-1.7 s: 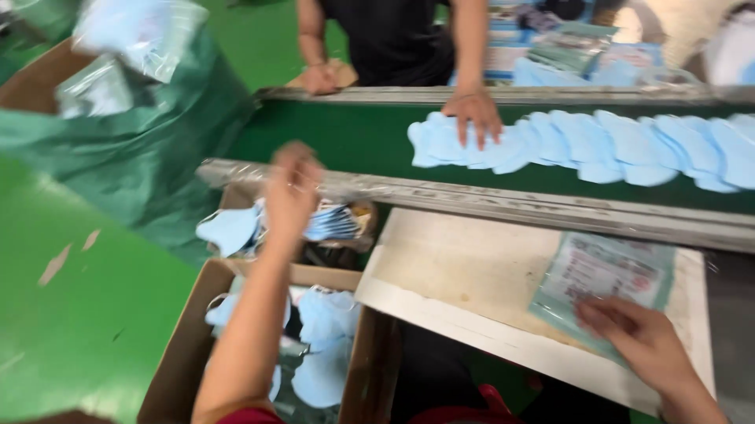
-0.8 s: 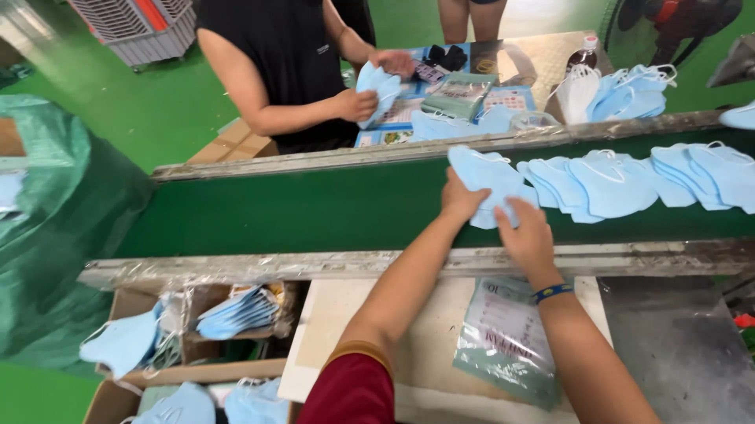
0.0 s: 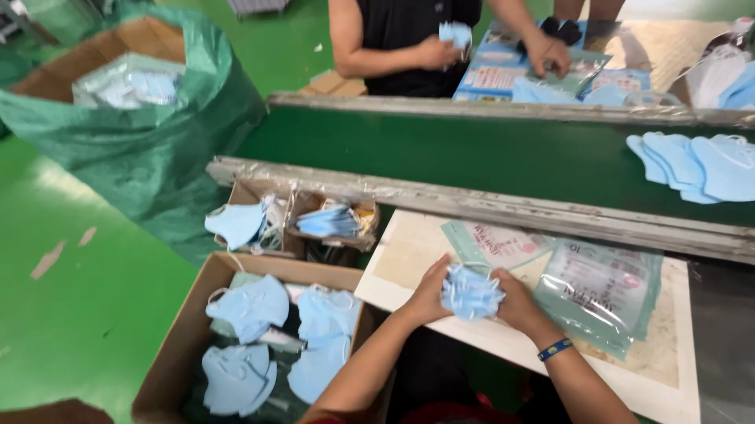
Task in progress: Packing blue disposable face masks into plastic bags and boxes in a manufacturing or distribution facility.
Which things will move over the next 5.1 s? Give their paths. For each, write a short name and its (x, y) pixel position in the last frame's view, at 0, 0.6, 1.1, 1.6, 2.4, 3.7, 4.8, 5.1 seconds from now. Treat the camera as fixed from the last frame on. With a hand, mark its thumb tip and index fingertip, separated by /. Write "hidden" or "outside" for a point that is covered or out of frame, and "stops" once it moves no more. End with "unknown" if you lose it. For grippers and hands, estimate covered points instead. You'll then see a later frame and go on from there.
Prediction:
stack of blue face masks: (472, 291) (486, 295) (470, 306) (424, 350) (471, 362) hidden (542, 354) (345, 136)
printed plastic mask bag: (495, 245) (495, 245) (495, 245) (499, 260) (492, 259) (512, 362) (541, 342) (325, 120)
left hand: (467, 316)/(462, 269) (471, 323)/(474, 288) (442, 349)/(445, 295) (408, 348)/(417, 316) (459, 360)/(472, 338) (489, 368)/(504, 364) (497, 326)/(488, 322) (289, 162)/(288, 159)
right hand: (482, 309)/(488, 288) (487, 328)/(496, 309) (462, 344)/(459, 331) (475, 293)/(479, 285) (476, 286)/(471, 271) (497, 362)/(494, 324) (573, 318)/(575, 312) (597, 307)/(586, 293)

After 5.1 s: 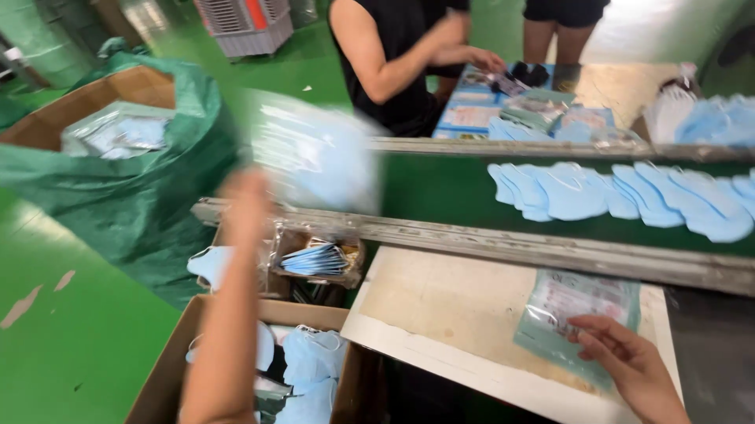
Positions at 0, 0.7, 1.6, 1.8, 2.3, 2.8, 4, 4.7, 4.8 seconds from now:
stack of blue face masks: (549, 191) (574, 184) (467, 286) (470, 306) (453, 312) (455, 333) (495, 348) (472, 353) (506, 384)
printed plastic mask bag: (576, 320) (559, 312) (559, 312) (559, 312) (559, 312) (559, 312) (559, 312) (558, 307) (551, 323)
left hand: (277, 194)/(276, 190) (552, 201)/(520, 185) (452, 315)/(448, 286) (456, 329)/(459, 310) (450, 336)/(449, 303) (455, 345)/(451, 311) (469, 356)/(468, 332) (445, 366)/(456, 342) (483, 383)/(501, 343)
right hand: (587, 337)/(575, 322) (571, 217)/(592, 209) (491, 322)/(487, 289) (510, 348)/(491, 299) (472, 348)/(471, 309) (474, 351)/(476, 320) (479, 349)/(484, 334) (542, 347)/(544, 347) (532, 355)/(535, 354)

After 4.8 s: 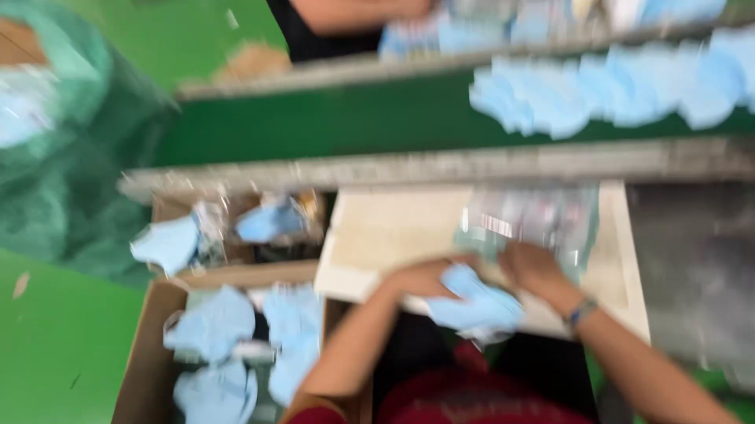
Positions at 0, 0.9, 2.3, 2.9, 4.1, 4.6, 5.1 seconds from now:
stack of blue face masks: (475, 303) (500, 299) (463, 260) (470, 229) (507, 318) (489, 307) (483, 270)
printed plastic mask bag: (517, 226) (506, 215) (533, 196) (522, 206) (495, 315) (462, 318) (466, 267)
left hand: (461, 297)/(473, 255) (496, 298)/(497, 266) (445, 272)/(454, 242) (460, 231)/(461, 224) (481, 310)/(474, 287) (483, 296)/(477, 289) (440, 283)/(432, 268)
right hand: (504, 258)/(507, 256) (514, 225)/(508, 213) (530, 222)/(522, 209) (476, 257)/(474, 217) (504, 295)/(501, 292) unknown

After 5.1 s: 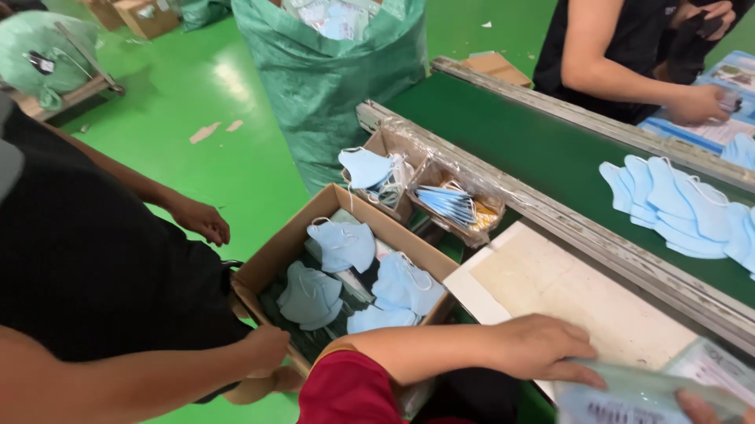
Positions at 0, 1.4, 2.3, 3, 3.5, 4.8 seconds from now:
stack of blue face masks: (667, 206) (616, 206) (595, 325) (606, 373) (681, 402) outside
printed plastic mask bag: (717, 371) (717, 371) (717, 371) (717, 371) hidden outside
left hand: (598, 389)/(590, 367) (608, 217)/(593, 172) (581, 366)/(587, 299) (577, 361)/(589, 341) (479, 170)/(468, 152) outside

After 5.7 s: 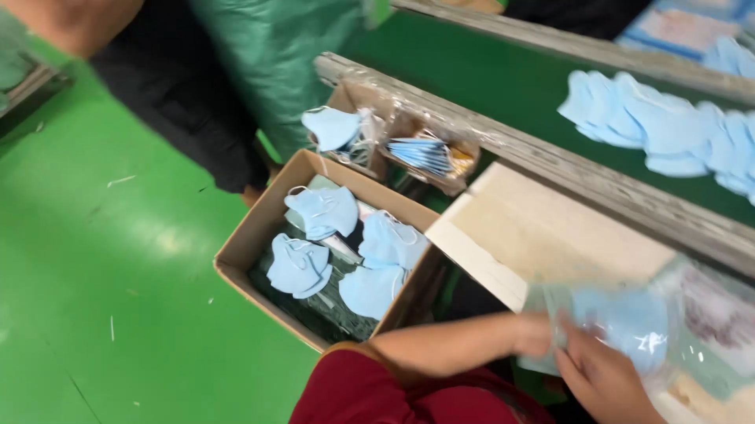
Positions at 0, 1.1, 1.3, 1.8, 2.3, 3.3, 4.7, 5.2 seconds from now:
stack of blue face masks: (623, 327) (603, 384) (614, 373) (534, 151) outside hidden hidden hidden
printed plastic mask bag: (608, 330) (610, 374) (622, 363) (528, 129) outside hidden hidden hidden
stack of blue face masks: (637, 120) (637, 120) (637, 120) (637, 120) (501, 91) (531, 267) (590, 337) (584, 384)
printed plastic mask bag: (708, 318) (708, 318) (708, 318) (708, 318) (708, 318) (708, 318) (708, 318) (687, 309)
left hand: (586, 342)/(596, 344) (586, 353)/(575, 342) (581, 335)/(568, 326) (453, 107)/(456, 103) (474, 63)/(442, 68) (520, 300)/(532, 239) (556, 373)/(570, 348) (591, 378)/(620, 338)
right hand: (563, 352)/(573, 310) (646, 372)/(655, 380) (672, 363)/(674, 347) (633, 180)/(652, 139) (524, 129)/(544, 113) (526, 299)/(534, 276) (567, 353)/(572, 333) (649, 354)/(651, 352)

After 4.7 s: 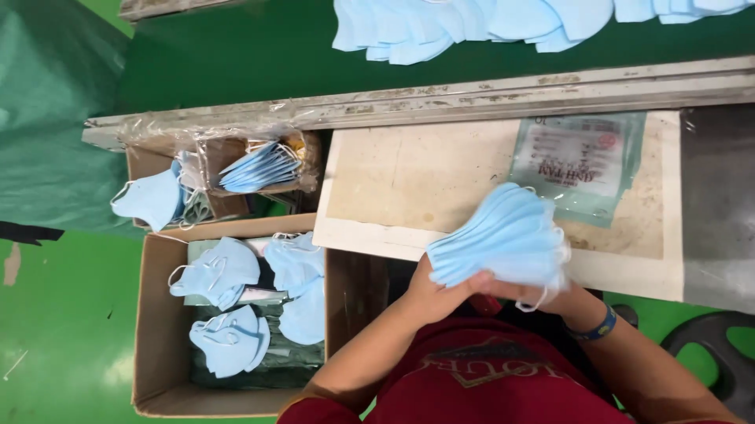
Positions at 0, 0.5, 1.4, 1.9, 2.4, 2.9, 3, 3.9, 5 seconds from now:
stack of blue face masks: (501, 241) (529, 280) (460, 220) (512, 220) (502, 321) (491, 316) (481, 306) outside hidden
printed plastic mask bag: (572, 165) (564, 165) (563, 183) (514, 208) (515, 286) (512, 280) (504, 271) outside hidden
stack of blue face masks: (545, 20) (545, 20) (545, 20) (545, 20) (545, 20) (545, 20) (545, 20) (545, 20) (425, 193)
left hand: (486, 298)/(488, 265) (523, 274)/(530, 220) (486, 205)/(487, 189) (500, 237)/(511, 226) (494, 280)/(484, 245) (472, 276)/(464, 265) (468, 268)/(462, 261) (298, 68)/(282, 70) (421, 217)/(407, 165)
right hand: (489, 271)/(484, 249) (558, 220)/(559, 217) (497, 220)/(498, 190) (489, 260)/(482, 224) (523, 249)/(515, 236) (548, 231)/(541, 216) (540, 225)/(534, 211) (432, 62)/(434, 43) (453, 221)/(446, 183)

